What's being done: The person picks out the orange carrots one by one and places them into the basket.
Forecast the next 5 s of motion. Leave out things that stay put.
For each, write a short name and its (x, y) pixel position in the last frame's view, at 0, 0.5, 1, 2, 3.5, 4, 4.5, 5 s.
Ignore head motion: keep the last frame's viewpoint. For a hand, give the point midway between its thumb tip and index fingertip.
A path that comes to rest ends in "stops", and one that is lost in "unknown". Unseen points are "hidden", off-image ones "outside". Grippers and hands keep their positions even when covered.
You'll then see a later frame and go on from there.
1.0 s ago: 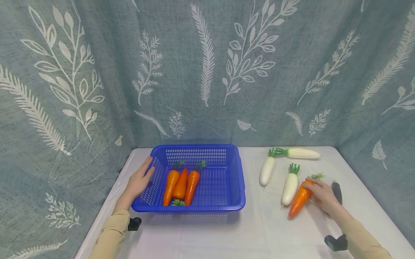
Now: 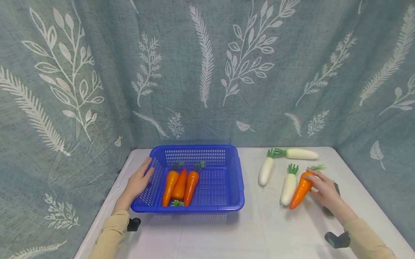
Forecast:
orange carrot with green top: (302, 189) (297, 188) (291, 186) (273, 181) (248, 177) (237, 176) (230, 174) (220, 176)
right hand: (294, 169) (288, 169) (283, 166) (267, 160) (245, 159) (236, 159) (228, 157) (218, 159)

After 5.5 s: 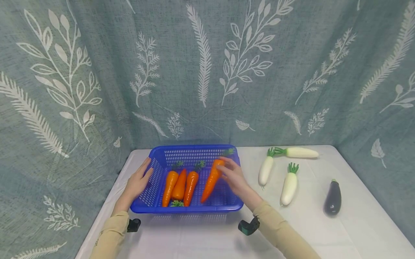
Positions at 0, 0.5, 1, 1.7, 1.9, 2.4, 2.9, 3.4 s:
orange carrot with green top: (212, 179) (207, 181) (203, 183) (201, 186) stops
right hand: (210, 161) (205, 164) (200, 165) (194, 169) (195, 171) (197, 176) stops

